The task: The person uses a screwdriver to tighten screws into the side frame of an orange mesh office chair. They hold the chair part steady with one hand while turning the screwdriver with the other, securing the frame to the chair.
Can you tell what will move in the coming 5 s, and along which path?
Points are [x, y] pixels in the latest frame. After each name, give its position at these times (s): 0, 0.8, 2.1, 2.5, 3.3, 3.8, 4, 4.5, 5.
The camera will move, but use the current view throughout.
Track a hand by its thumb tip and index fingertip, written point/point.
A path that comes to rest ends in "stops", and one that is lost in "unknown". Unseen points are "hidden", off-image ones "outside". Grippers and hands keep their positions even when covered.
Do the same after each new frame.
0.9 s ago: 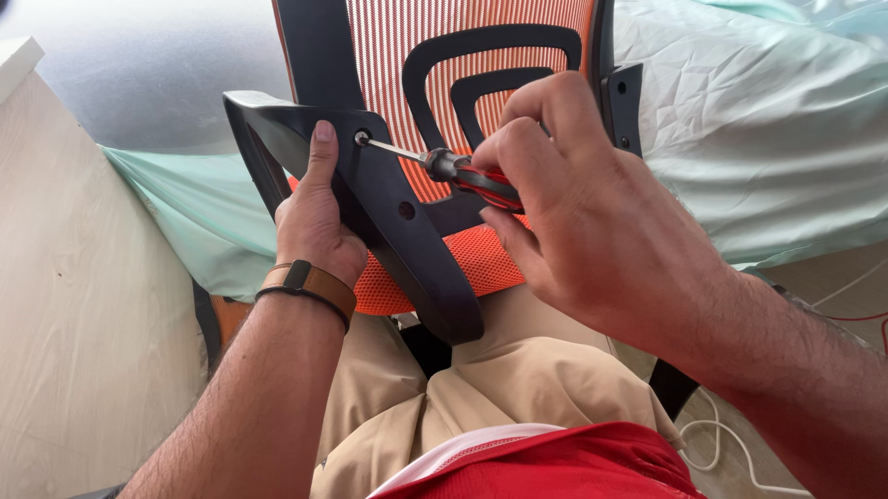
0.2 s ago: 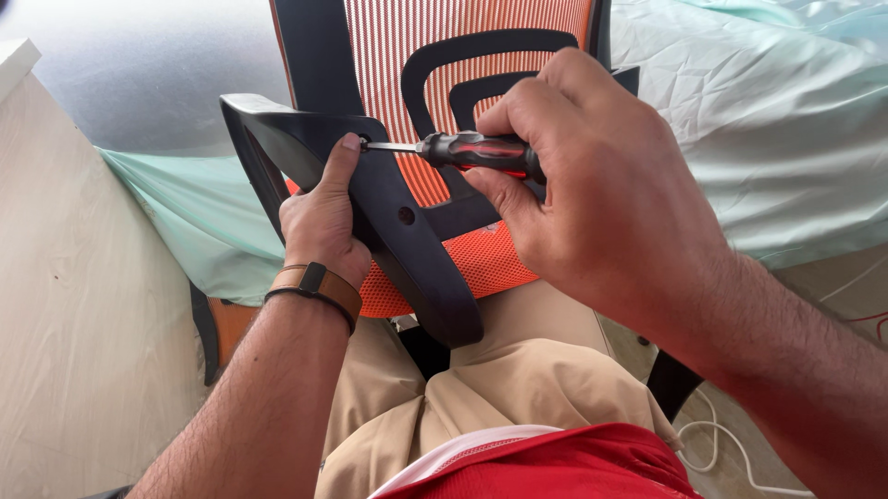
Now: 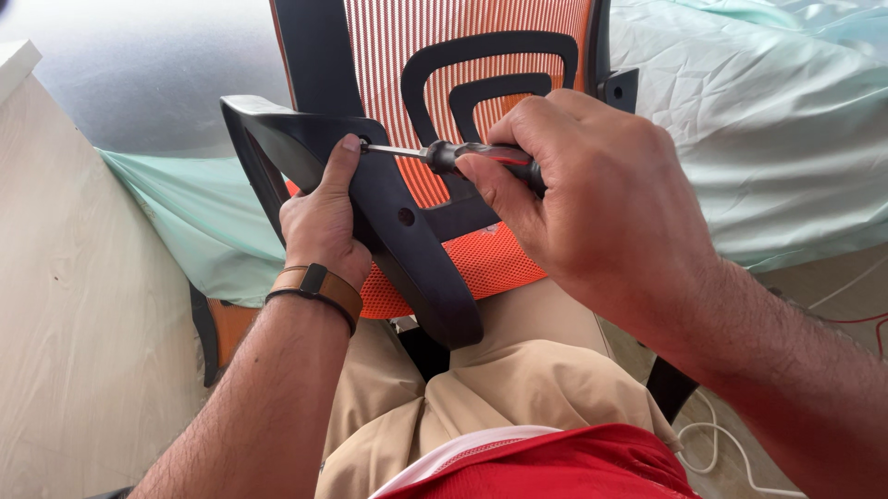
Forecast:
red and black screwdriver: [455, 158] [454, 157] [474, 142] [468, 200] [460, 178] [456, 153] [459, 154] [457, 168] [461, 169]
right hand: [468, 170]/[497, 146] [463, 196]/[494, 121] [523, 147]/[571, 132] [497, 247]/[539, 220] [489, 203]/[513, 215] [483, 167]/[509, 166] [479, 156]/[533, 191] [497, 155]/[502, 210] [493, 203]/[530, 175]

